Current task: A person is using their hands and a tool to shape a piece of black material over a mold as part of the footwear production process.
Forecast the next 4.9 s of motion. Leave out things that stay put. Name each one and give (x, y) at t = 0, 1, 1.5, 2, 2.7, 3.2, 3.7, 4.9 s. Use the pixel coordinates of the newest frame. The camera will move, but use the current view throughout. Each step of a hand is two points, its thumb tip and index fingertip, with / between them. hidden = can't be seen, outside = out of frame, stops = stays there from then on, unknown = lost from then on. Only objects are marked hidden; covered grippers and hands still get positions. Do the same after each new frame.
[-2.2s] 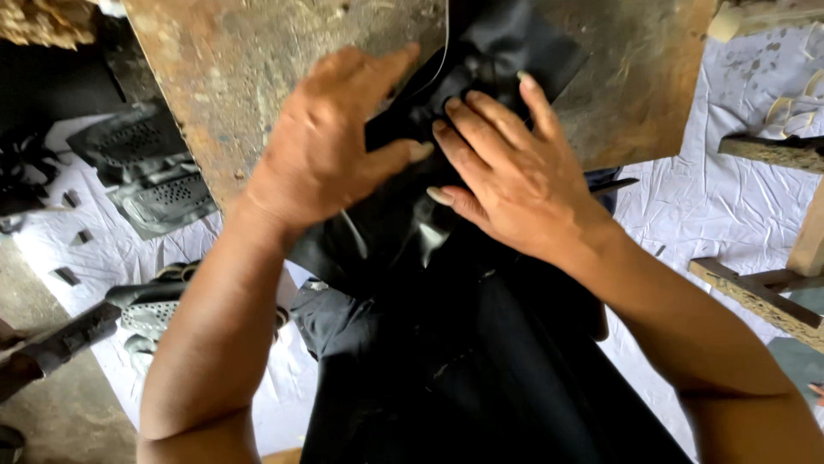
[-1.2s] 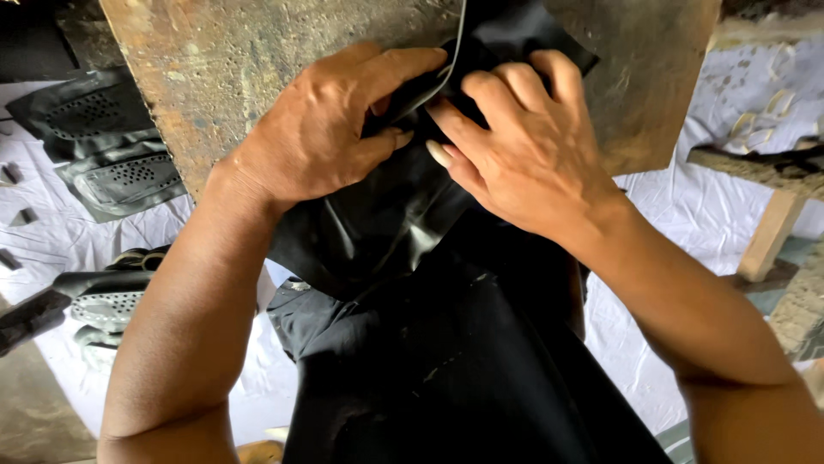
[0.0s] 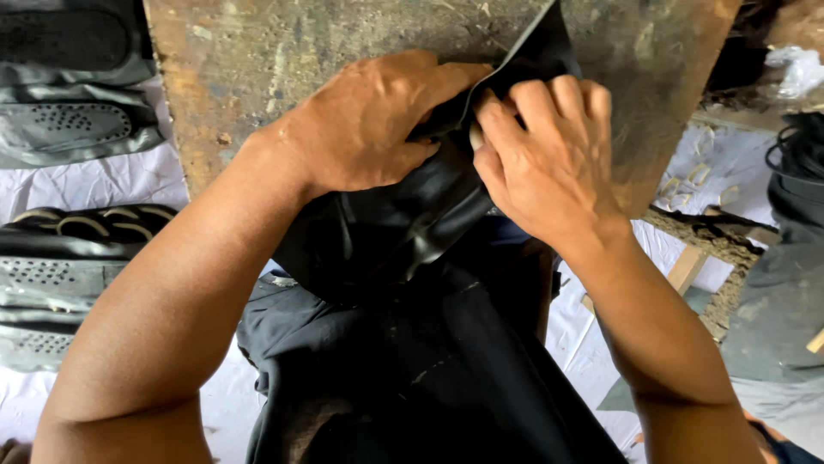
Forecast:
black leather sheet over a sole mold: (422, 180) (410, 179) (407, 185) (409, 182) (422, 175) (438, 197) (423, 199) (395, 185)
cobbler's hammer with wooden handle: (562, 247) (562, 247) (562, 247) (562, 247) (562, 247) (571, 278) (783, 461) (592, 123)
left hand: (431, 142)/(489, 69) (427, 138)/(480, 71) (417, 140)/(480, 75) (414, 136)/(481, 74) (425, 141)/(495, 78) (450, 159)/(522, 101) (430, 164)/(502, 103) (395, 124)/(428, 98)
right hand: (484, 126)/(489, 107) (476, 127)/(485, 104) (484, 121)/(477, 98) (485, 120)/(481, 108) (579, 197)/(577, 176) (555, 297)/(573, 297) (748, 404)/(628, 379) (527, 37)/(537, 57)

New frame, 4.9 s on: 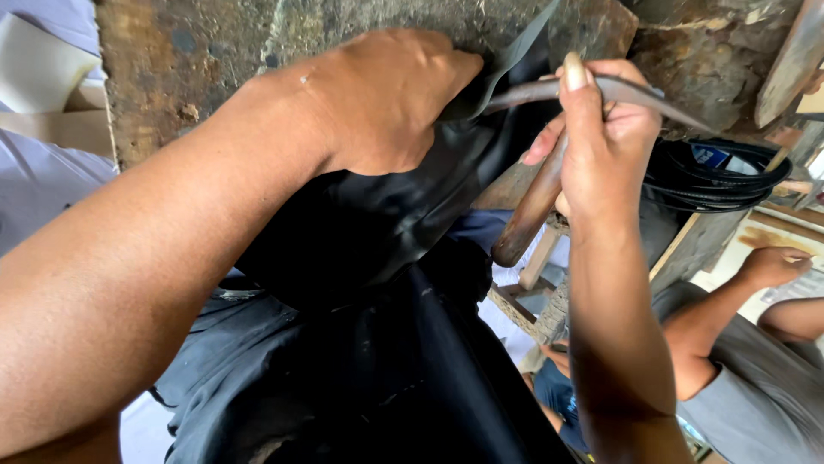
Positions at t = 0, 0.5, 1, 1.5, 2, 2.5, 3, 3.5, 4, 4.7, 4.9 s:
black leather sheet over a sole mold: (406, 187) (396, 186) (386, 186) (392, 177) (402, 121) (385, 117) (371, 132) (398, 108) (474, 94) (552, 121) (540, 122)
cobbler's hammer with wooden handle: (566, 142) (559, 121) (549, 120) (513, 201) (619, 166) (599, 113) (558, 127) (533, 183) (550, 229) (566, 184) (566, 184)
left hand: (418, 124)/(448, 99) (415, 118)/(437, 112) (412, 117)/(438, 107) (417, 113)/(449, 99) (440, 60)/(431, 55) (439, 58)/(429, 35) (427, 71)/(430, 52) (445, 64)/(445, 44) (469, 44)/(487, 3) (608, 59)/(594, 73) (595, 68)/(593, 65)
right hand: (573, 64)/(565, 82) (527, 42)/(535, 60) (470, 104)/(483, 102) (448, 172)/(455, 156) (628, 113)/(607, 114) (570, 57)/(568, 68) (479, 115)/(481, 99) (482, 164)/(505, 156) (532, 223)/(521, 213) (520, 173)/(551, 117) (512, 167)/(538, 113)

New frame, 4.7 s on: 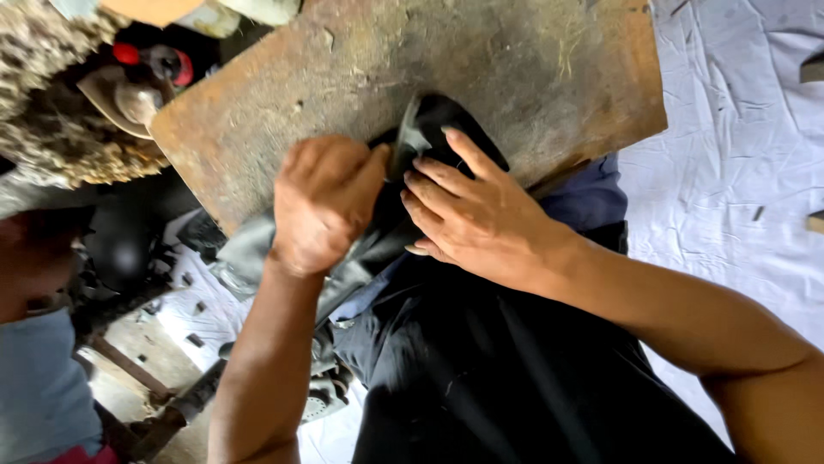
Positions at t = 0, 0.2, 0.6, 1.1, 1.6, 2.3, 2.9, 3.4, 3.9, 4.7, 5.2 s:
black leather sheet over a sole mold: (376, 213) (382, 210) (388, 207) (371, 202) (359, 203) (357, 199) (361, 211) (361, 209) (363, 208) (373, 209) (355, 223)
left hand: (380, 146)/(368, 170) (388, 149)/(385, 149) (395, 147)/(371, 153) (399, 148)/(369, 132) (392, 141)/(360, 139) (355, 123)/(362, 128) (365, 168)/(351, 171) (352, 138)/(339, 162) (379, 137)/(349, 158) (388, 132)/(358, 156) (383, 145)/(346, 137)
right hand: (408, 242)/(402, 192) (415, 234)/(406, 187) (429, 209)/(417, 188) (438, 156)/(446, 147) (401, 131)/(406, 117) (388, 234)/(386, 205) (396, 219)/(384, 177) (403, 212)/(389, 179) (408, 208)/(391, 178) (417, 208)/(399, 178) (407, 221)/(380, 193)

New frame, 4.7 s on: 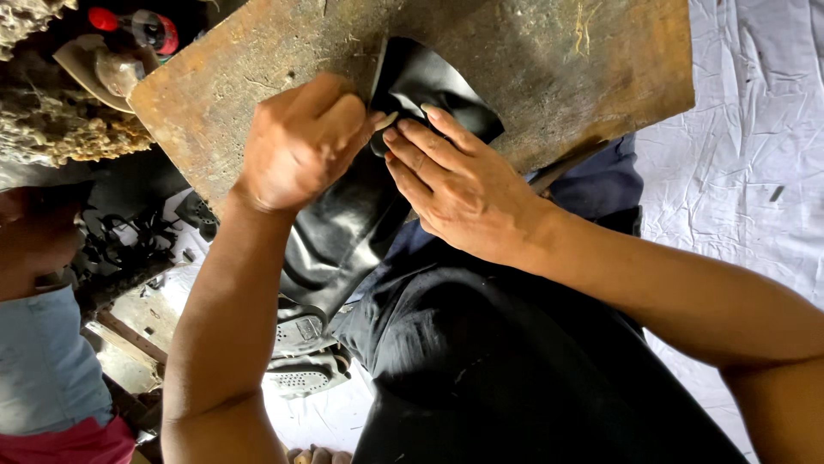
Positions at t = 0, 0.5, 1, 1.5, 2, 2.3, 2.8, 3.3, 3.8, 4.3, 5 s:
black leather sheet over a sole mold: (360, 191) (342, 206) (340, 225) (345, 221) (347, 220) (339, 220) (337, 217) (338, 218) stops
left hand: (376, 103)/(343, 131) (370, 118)/(328, 109) (352, 124)/(342, 143) (380, 121)/(351, 120) (378, 103)/(345, 115) (366, 131)/(327, 132) (344, 143)/(309, 153) (331, 129)/(308, 147) (347, 116)/(323, 131) (364, 96)/(337, 117) (365, 109)/(339, 111)
right hand: (410, 189)/(389, 156) (398, 203)/(369, 172) (393, 218)/(369, 181) (398, 221)/(366, 184) (397, 224)/(364, 185) (395, 220)/(365, 184) (396, 213)/(369, 179) (401, 211)/(371, 178) (402, 212)/(371, 176) (401, 214)/(370, 178) (404, 225)/(366, 187)

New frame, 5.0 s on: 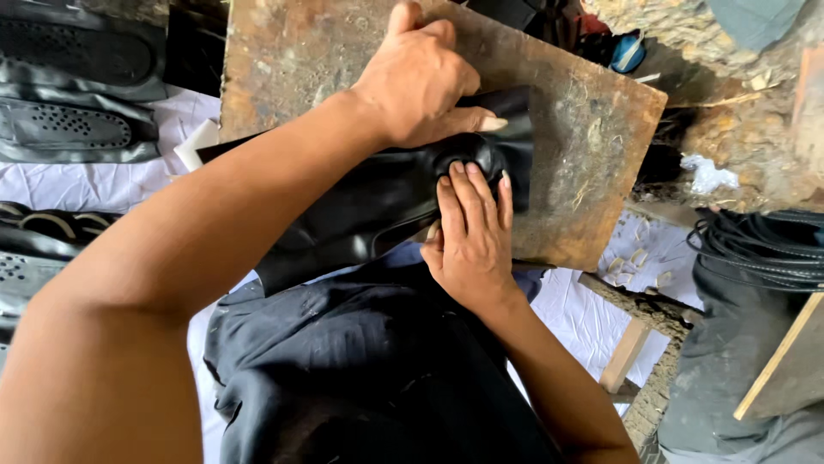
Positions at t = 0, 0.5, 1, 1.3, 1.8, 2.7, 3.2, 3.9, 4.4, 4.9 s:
black leather sheet over a sole mold: (380, 188) (384, 186) (387, 183) (373, 187) (358, 176) (341, 154) (332, 141) (342, 157) (351, 161) (335, 150)
cobbler's hammer with wooden handle: hidden hidden hidden (481, 287) (496, 299) (512, 187) (493, 127) (432, 153) (499, 116) (489, 95)
left hand: (495, 126)/(451, 104) (469, 130)/(430, 107) (467, 110)/(439, 95) (463, 118)/(445, 89) (412, 203)/(421, 77) (358, 192)/(332, 48) (349, 174)/(331, 39) (363, 194)/(340, 57) (374, 195)/(342, 51) (349, 187)/(335, 49)
right hand: (438, 229)/(442, 179) (440, 223)/(443, 175) (441, 223)/(444, 174) (491, 270)/(499, 235) (480, 312)/(491, 304) (520, 129)/(512, 130) (477, 80)/(481, 92) (389, 161)/(382, 141) (457, 133)/(451, 116) (440, 131)/(444, 126)

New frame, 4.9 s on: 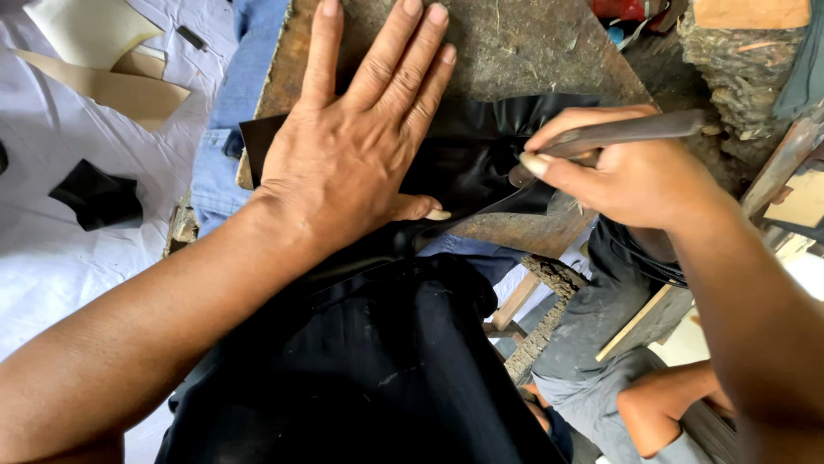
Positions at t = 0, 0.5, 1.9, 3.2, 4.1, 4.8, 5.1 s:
black leather sheet over a sole mold: (425, 170) (417, 182) (385, 176) (449, 131) (564, 190) (515, 106) (540, 87)
cobbler's hammer with wooden handle: (605, 148) (577, 210) (487, 227) (408, 260) (492, 277) stops
left hand: (436, 216)/(460, 50) (285, 225)/(228, 192) (260, 213)/(233, 234) (302, 104)/(268, 103) (372, 185)/(338, 226) (341, 3)/(326, 35) outside/(326, 1)
right hand: (534, 165)/(530, 154) (552, 169)/(546, 157) (408, 200)/(417, 179) (363, 221)/(366, 195) (515, 312)/(522, 291) (654, 176)/(670, 153) (642, 172)/(660, 162)

